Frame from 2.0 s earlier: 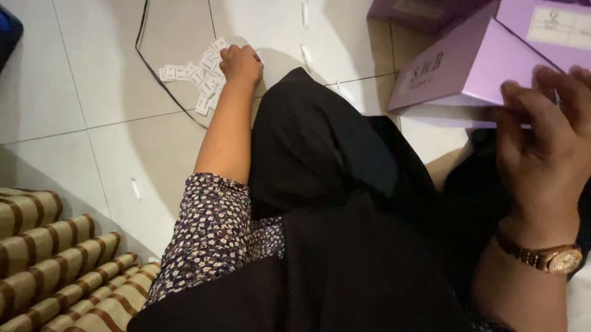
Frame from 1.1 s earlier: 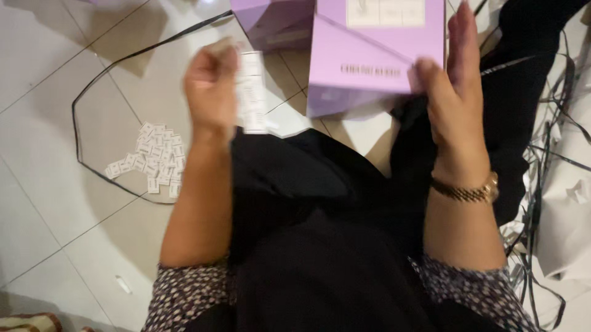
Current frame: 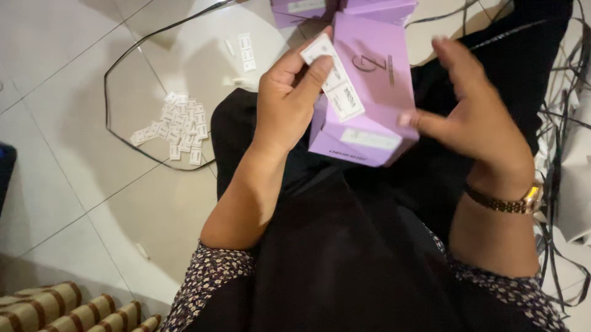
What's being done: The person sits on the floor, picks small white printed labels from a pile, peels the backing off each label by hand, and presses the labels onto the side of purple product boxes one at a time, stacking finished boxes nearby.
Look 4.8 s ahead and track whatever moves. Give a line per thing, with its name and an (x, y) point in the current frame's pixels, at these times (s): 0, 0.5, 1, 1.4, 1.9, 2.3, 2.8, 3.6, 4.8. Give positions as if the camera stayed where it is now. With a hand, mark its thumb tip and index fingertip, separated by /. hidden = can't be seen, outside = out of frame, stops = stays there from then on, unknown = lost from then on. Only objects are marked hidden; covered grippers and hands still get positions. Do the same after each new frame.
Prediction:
purple product box: (368, 92) (389, 89) stops
white printed label: (333, 78) (406, 42) (472, 47) (463, 55) (420, 52) (396, 77) (395, 81) (397, 84) hidden
left hand: (328, 61)/(329, 29) (380, 69)/(379, 48) (393, 73)/(397, 64) (388, 86)/(393, 84) (388, 80)/(394, 82) (389, 81)/(394, 82) (390, 84)/(392, 86) (390, 91)/(392, 91) (478, 202)/(488, 182)
right hand: (404, 118)/(438, 39) (449, 18)/(450, 24) (435, 55)/(434, 54) (428, 66)/(431, 61) (424, 63)/(465, 31) (407, 87)/(409, 76) (406, 90)/(408, 82) (406, 88)/(409, 88) outside

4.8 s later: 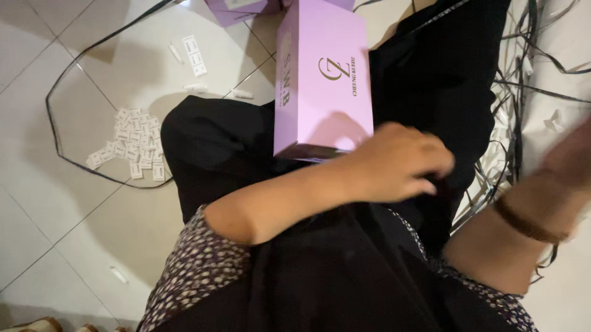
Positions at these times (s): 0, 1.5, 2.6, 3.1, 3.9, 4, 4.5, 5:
purple product box: (323, 78) (349, 97) (309, 81) (329, 56) (338, 57) (339, 57) (356, 36) (350, 16)
white printed label: hidden (433, 8) (467, 31) (393, 8) (360, 32) (363, 29) (373, 22) (379, 0)
left hand: (430, 193)/(437, 174) (331, 141)/(300, 51) (305, 132)/(252, 20) (339, 85)/(324, 52) (314, 51)/(317, 40) (316, 48)/(319, 37) (328, 28)/outside (336, 2)/outside
right hand: (590, 105)/(585, 100) (471, 27)/(459, 30) (522, 37)/(522, 48) (421, 7)/(426, 9) (409, 22)/outside (408, 17)/(405, 21) (422, 19)/(418, 29) outside

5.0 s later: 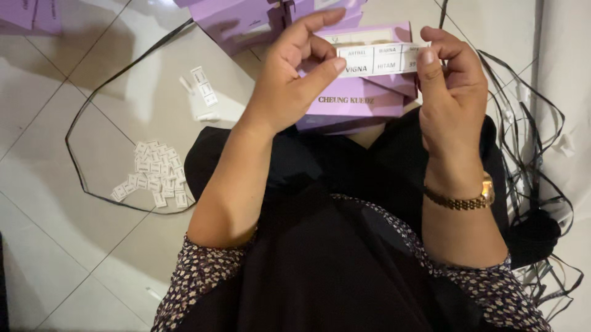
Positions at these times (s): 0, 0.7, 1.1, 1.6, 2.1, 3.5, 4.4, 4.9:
purple product box: (360, 81) (351, 133) (343, 158) (338, 155) (335, 153) (328, 150) stops
white printed label: (384, 59) (365, 98) (354, 143) (354, 138) (350, 140) (347, 137) (353, 139) (357, 134)
left hand: (346, 65)/(342, 17) (324, 109)/(313, 65) (315, 149)/(300, 115) (311, 139)/(293, 116) (312, 144)/(293, 126) (305, 146)/(276, 122) (334, 147)/(302, 118) (327, 137)/(303, 115)
right hand: (427, 55)/(425, 51) (402, 92)/(400, 99) (383, 140)/(390, 149) (374, 138)/(384, 145) (370, 138)/(381, 145) (363, 136)/(378, 144) (361, 141)/(401, 138) (374, 123)/(406, 118)

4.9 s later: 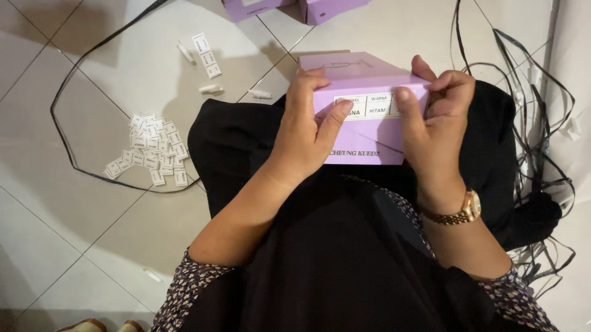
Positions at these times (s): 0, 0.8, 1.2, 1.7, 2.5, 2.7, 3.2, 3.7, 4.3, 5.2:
purple product box: (364, 109) (352, 102) (316, 96) (300, 97) outside outside outside stops
white printed label: (374, 106) (382, 80) (339, 61) (319, 134) (528, 20) (512, 19) (476, 17) stops
white printed label: (207, 55) (207, 55) (207, 55) (207, 55) (207, 55) (207, 55) (207, 55) (215, 46) (327, 23) (389, 40)
left hand: (350, 105)/(325, 81) (349, 164)/(336, 58) (301, 146)/(271, 50) (277, 169)/(267, 116) (335, 115)/(339, 62) (331, 117)/(328, 74) (215, 61)/(196, 64) (222, 60)/(213, 61) (308, 73)/(292, 48) (326, 73)/(327, 69)
right hand: (397, 92)/(431, 87) (409, 91)/(444, 56) (408, 102)/(434, 53) (401, 86)/(347, 80) outside outside (488, 43)/(495, 31) (394, 74)/(401, 52) (316, 30)/(314, 21) (377, 44)/outside

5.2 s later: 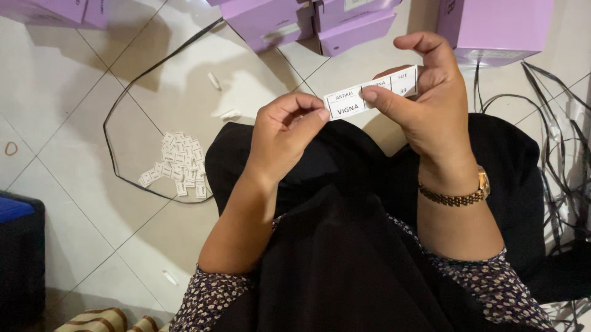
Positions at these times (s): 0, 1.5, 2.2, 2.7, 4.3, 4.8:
white printed label: (371, 92) (327, 100) (326, 115) (325, 112) (340, 71) (352, 67)
left hand: (324, 114)/(326, 110) (327, 121)/(329, 118) (328, 120)/(330, 118) (331, 122)/(329, 120) (336, 81)/(341, 79) (326, 82)/(323, 78)
right hand: (370, 91)/(400, 49) (334, 120)/(337, 111) (335, 121)/(337, 113) (343, 107)/(342, 105) (345, 85)/(350, 83) outside

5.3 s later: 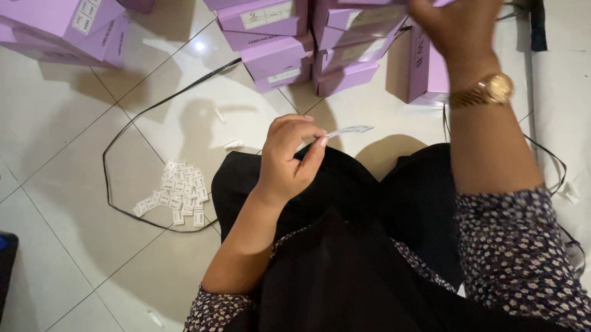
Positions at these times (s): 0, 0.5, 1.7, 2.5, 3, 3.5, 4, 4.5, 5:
purple product box: hidden (497, 90) (371, 158) (360, 163) stops
white printed label: (347, 131) (368, 227) (383, 145) (373, 148) (371, 158) (370, 156) (370, 154) stops
left hand: (323, 139)/(320, 135) (321, 212)/(318, 206) (345, 137)/(344, 135) (342, 143)/(326, 110) (340, 155)/(328, 138) (341, 152)/(326, 140) (343, 149)/(327, 141) (346, 147)/(324, 136) (342, 145)/(329, 134)

